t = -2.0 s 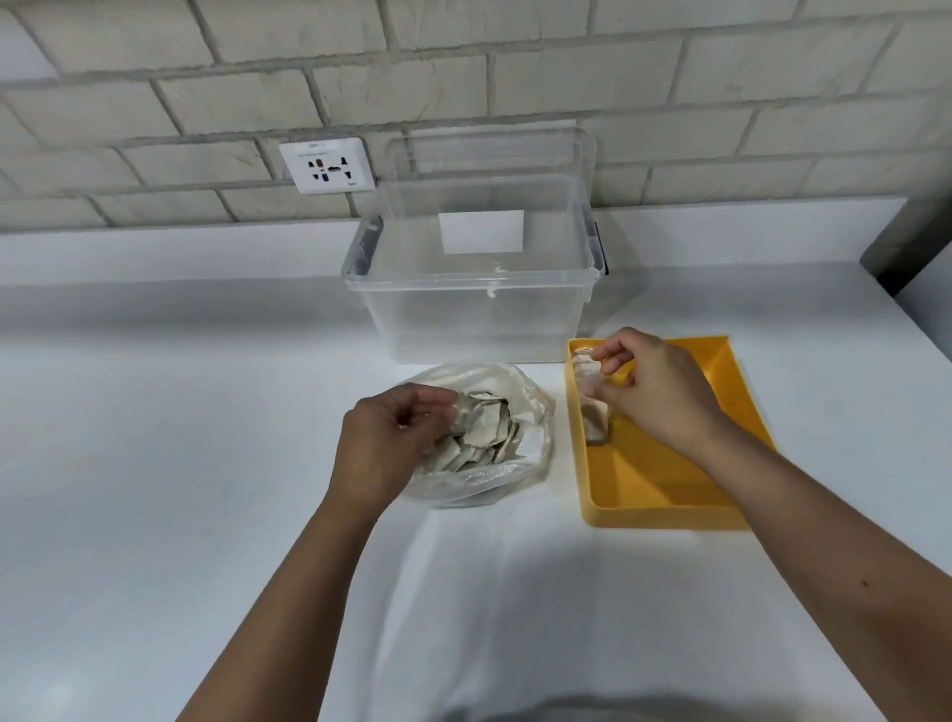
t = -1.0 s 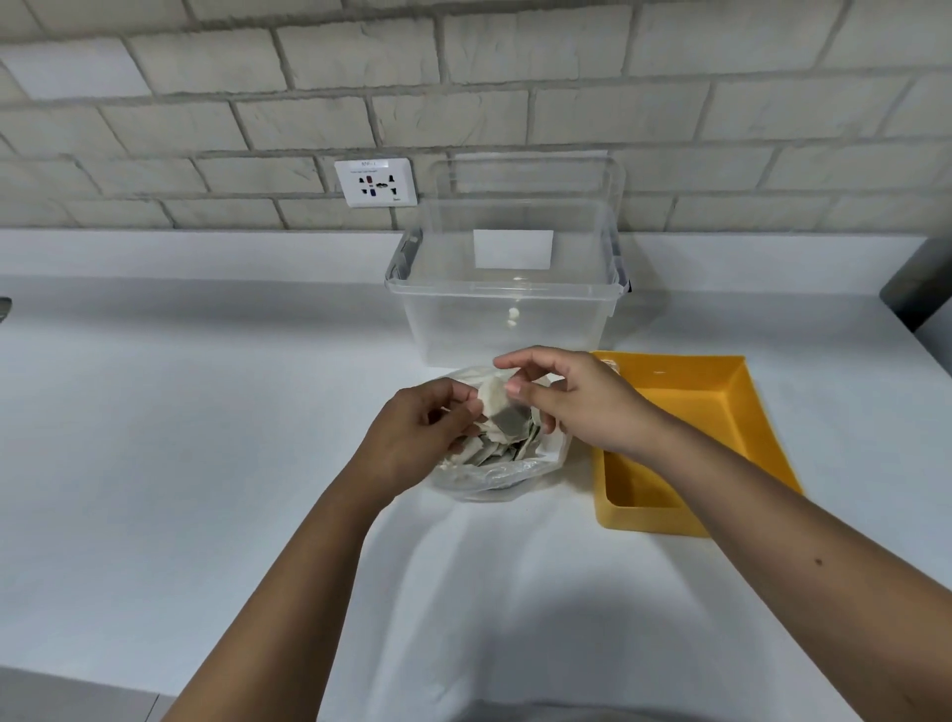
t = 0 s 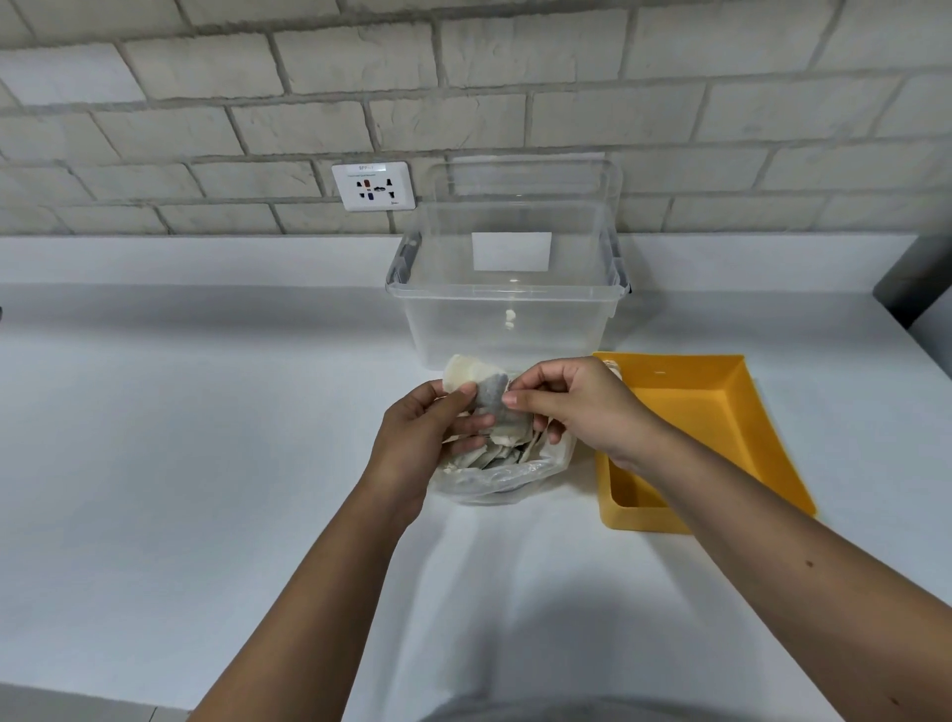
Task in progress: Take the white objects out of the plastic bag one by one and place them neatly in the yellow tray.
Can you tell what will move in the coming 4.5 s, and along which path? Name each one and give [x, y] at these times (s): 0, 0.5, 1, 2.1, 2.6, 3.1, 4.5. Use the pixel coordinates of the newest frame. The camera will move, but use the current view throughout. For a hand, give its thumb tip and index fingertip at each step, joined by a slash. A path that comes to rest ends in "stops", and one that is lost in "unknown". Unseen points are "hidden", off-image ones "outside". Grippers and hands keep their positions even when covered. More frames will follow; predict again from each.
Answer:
white tea bag: [476, 383] [517, 401] [447, 397] hidden hidden hidden hidden
white tea bag: hidden hidden [502, 433] [483, 407] [453, 408] hidden hidden
white tea bag: hidden hidden hidden hidden [515, 438] [484, 416] [437, 397]
left hand: [472, 389]/[478, 389] [483, 414]/[473, 387] [443, 391]/[447, 399] [457, 382]/[485, 401] [437, 399]/[447, 410] [451, 394]/[466, 403] [416, 382]/[431, 388]
right hand: [504, 400]/[505, 399] [527, 370]/[527, 373] [505, 428]/[500, 417] [484, 376]/[485, 383] [511, 449]/[508, 423] [480, 388]/[476, 387] [484, 386]/[485, 384]

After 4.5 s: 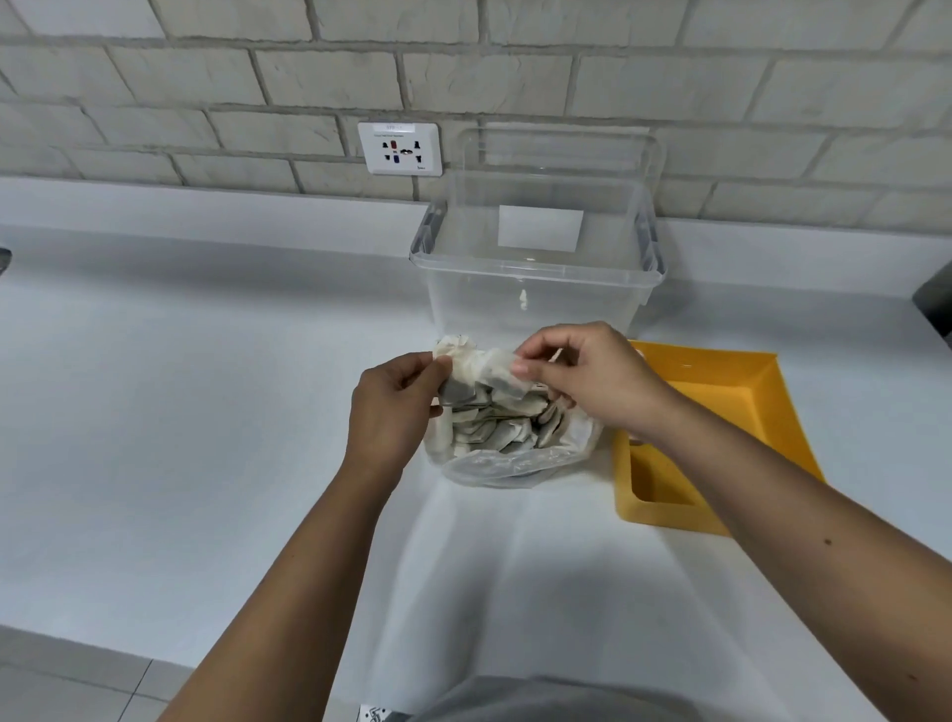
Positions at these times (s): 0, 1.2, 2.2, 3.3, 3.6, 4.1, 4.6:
white tea bag: [460, 375] hidden hidden hidden hidden hidden [617, 386]
white tea bag: [504, 375] [461, 381] [590, 392] [597, 382] [597, 385] [628, 389] [664, 389]
white tea bag: hidden [500, 436] [645, 392] [634, 433] [632, 432] [664, 437] [664, 437]
left hand: [440, 359]/[455, 365] [443, 366]/[454, 382] [583, 381]/[581, 407] [590, 366]/[574, 394] [590, 370]/[578, 395] [620, 376]/[623, 385] [612, 376]/[620, 381]
right hand: [511, 367]/[513, 365] [494, 446]/[480, 434] [623, 422]/[613, 410] [642, 423]/[651, 418] [633, 419]/[645, 413] [636, 375]/[645, 371] [674, 377]/[681, 374]

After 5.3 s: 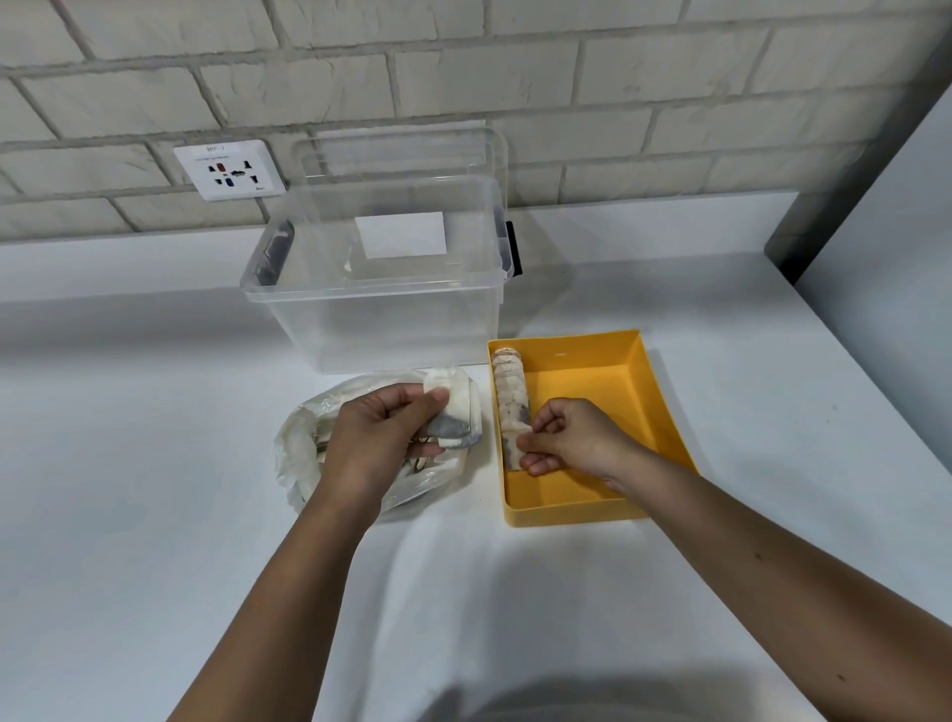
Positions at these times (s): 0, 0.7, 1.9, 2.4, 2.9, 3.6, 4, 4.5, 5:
white tea bag: hidden hidden hidden hidden [468, 398] [470, 410] [517, 427] [526, 480] [521, 487]
white tea bag: hidden hidden [454, 405] [462, 407] [521, 436] [523, 469] [525, 480] hidden hidden
white tea bag: [449, 406] [473, 406] [525, 450] [520, 453] [521, 472] hidden hidden hidden hidden
left hand: [441, 397]/[447, 398] [467, 393]/[469, 395] [449, 412]/[451, 395] [455, 412]/[458, 397] [461, 391]/[467, 404] [467, 408]/[467, 415] [506, 414]/[507, 418] [478, 429]/[485, 430] [355, 387]/[361, 382]
right hand: [518, 444]/[528, 433] [483, 393]/[502, 382] [521, 445]/[534, 446] [518, 439]/[536, 423] [523, 429]/[536, 420] [518, 455]/[531, 432] [521, 433]/[533, 432] [524, 485]/[538, 476] [486, 406]/[496, 397]

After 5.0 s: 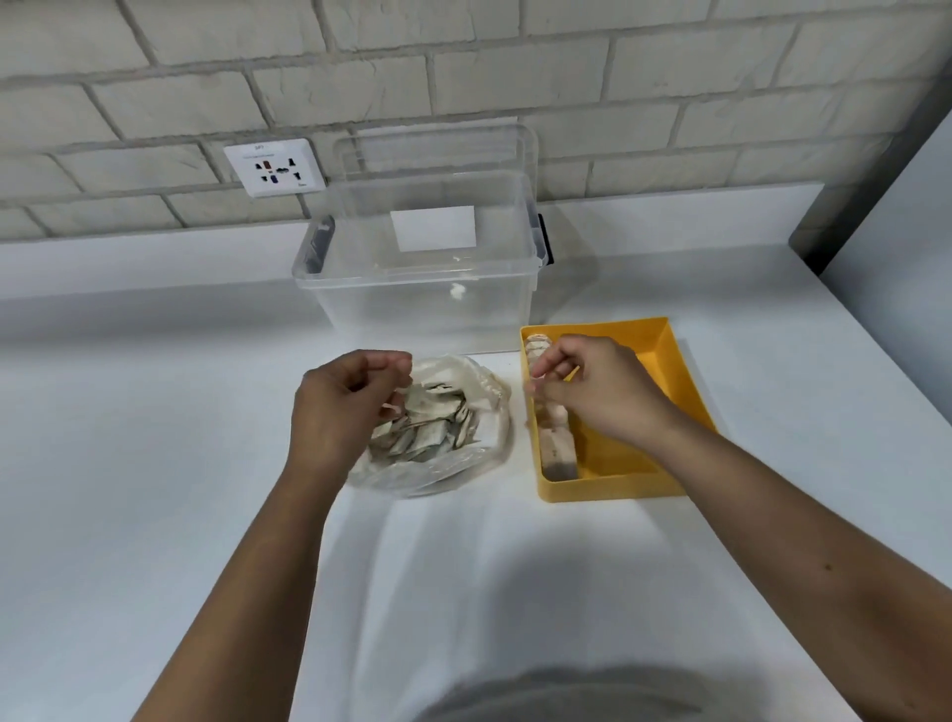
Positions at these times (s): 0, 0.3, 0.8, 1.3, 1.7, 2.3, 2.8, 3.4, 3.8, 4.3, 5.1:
white tea bag: hidden hidden [428, 413] [408, 372] [409, 405] [399, 427] hidden hidden hidden hidden hidden
white tea bag: hidden hidden hidden hidden hidden [446, 417] [426, 417] [384, 419] [385, 417] hidden hidden
white tea bag: hidden hidden hidden hidden hidden hidden hidden hidden [447, 384] [422, 419] [387, 413]
left hand: [401, 365]/[406, 361] [407, 425]/[417, 409] [419, 418]/[416, 432] [395, 382]/[406, 386] [421, 408]/[414, 387] [388, 412]/[391, 433] [400, 406]/[419, 419] [373, 405]/[371, 428] [375, 403]/[379, 417] [398, 395]/[413, 412] [379, 399]/[381, 410]
right hand: [523, 384]/[532, 376] [447, 409]/[439, 396] [447, 405]/[443, 397] [418, 392]/[434, 397] [420, 395]/[422, 386] [443, 399]/[451, 399] [426, 399]/[436, 408] [454, 373]/[444, 371] [437, 373]/[443, 371] [421, 403]/[430, 404] [450, 394]/[440, 385]

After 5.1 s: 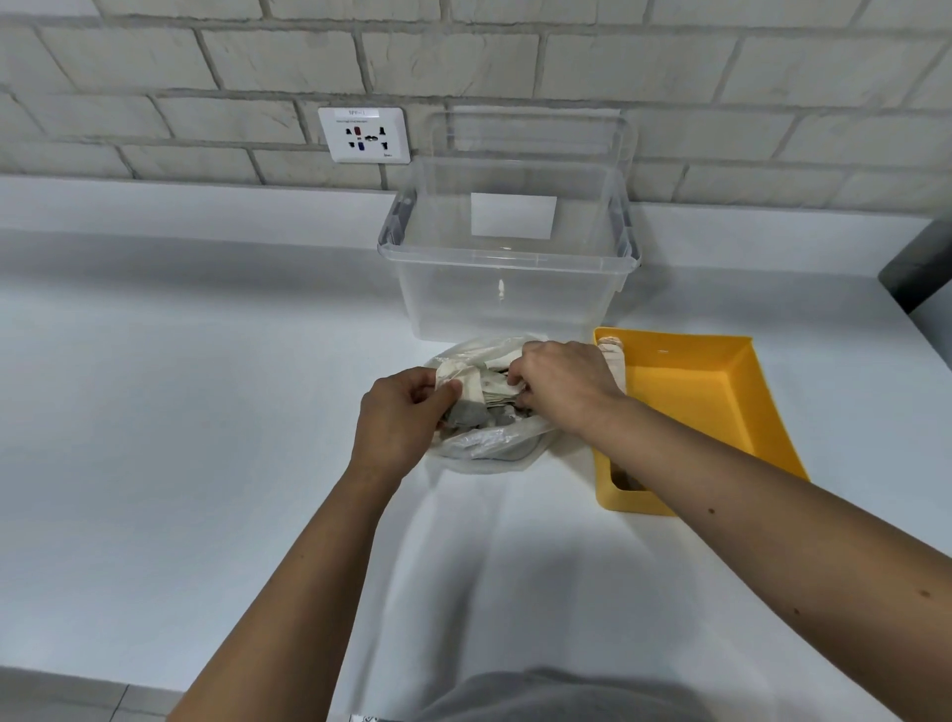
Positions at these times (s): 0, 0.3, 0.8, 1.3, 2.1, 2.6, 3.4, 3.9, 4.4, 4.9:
white tea bag: hidden hidden [497, 406] [479, 388] [456, 384] [466, 385] [585, 385] [602, 376] [615, 368] [648, 388]
white tea bag: hidden hidden hidden hidden hidden [517, 402] [649, 470] [632, 465] [624, 456] [624, 456]
left hand: [456, 381]/[457, 391] [447, 380]/[449, 394] [475, 368]/[476, 396] [477, 387]/[477, 394] [453, 379]/[453, 383] [459, 378]/[465, 380] [566, 376]/[571, 379] [581, 371]/[586, 370] [592, 368]/[596, 365] [613, 367]/[620, 386]
right hand: [521, 386]/[510, 375] [524, 368]/[515, 370] [494, 373]/[484, 376] [496, 358]/[491, 360] [527, 371]/[519, 372] [523, 394]/[530, 393] [642, 443]/[641, 447] [623, 459]/[617, 437] [652, 364]/[654, 363] [657, 379]/[666, 380]

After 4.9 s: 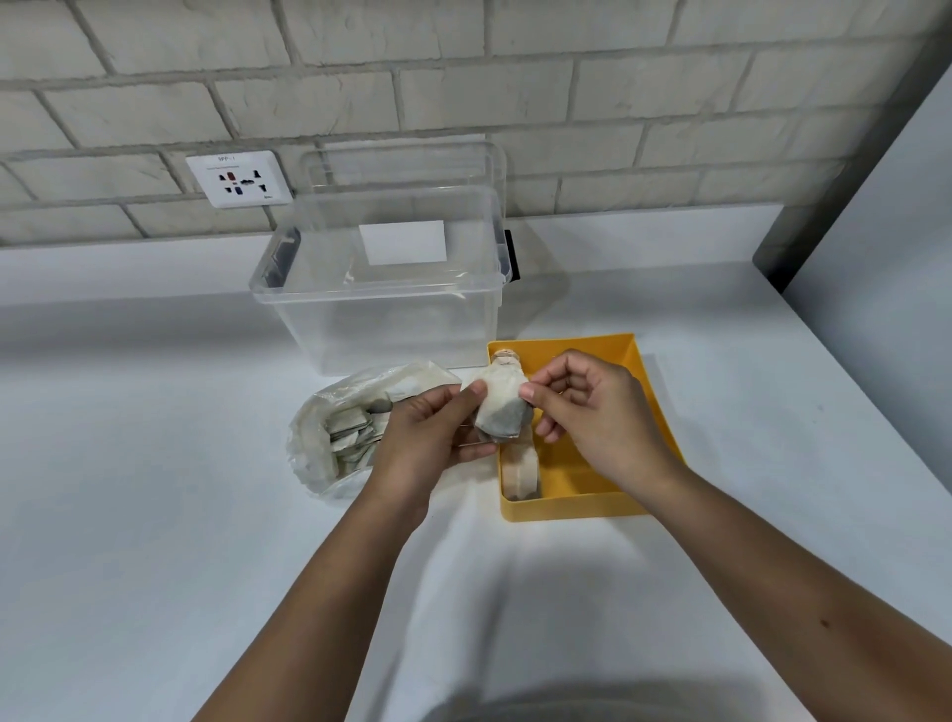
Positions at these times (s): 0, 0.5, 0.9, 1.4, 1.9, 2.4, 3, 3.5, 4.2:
white tea bag: hidden hidden hidden hidden [493, 394] [488, 398] [489, 397] [520, 398] [537, 386]
white tea bag: hidden [473, 395] [475, 397] [507, 407] [556, 365] [538, 366] [532, 354] stops
white tea bag: [503, 402] [532, 470] [523, 476] [537, 481] stops
left hand: [482, 384]/[494, 401] [454, 384]/[461, 399] [458, 386]/[464, 397] [488, 394]/[493, 401] [489, 378]/[494, 383] [484, 380]/[489, 386] [484, 385]/[489, 387] [501, 396]/[499, 395] [484, 393]/[480, 397]
right hand: [524, 390]/[534, 389] [539, 444]/[545, 439] [528, 469]/[529, 458] [515, 387]/[522, 389] [566, 363]/[569, 363] [547, 366]/[550, 366] [542, 356]/[546, 355] [533, 383]/[540, 379] [548, 375]/[552, 378]

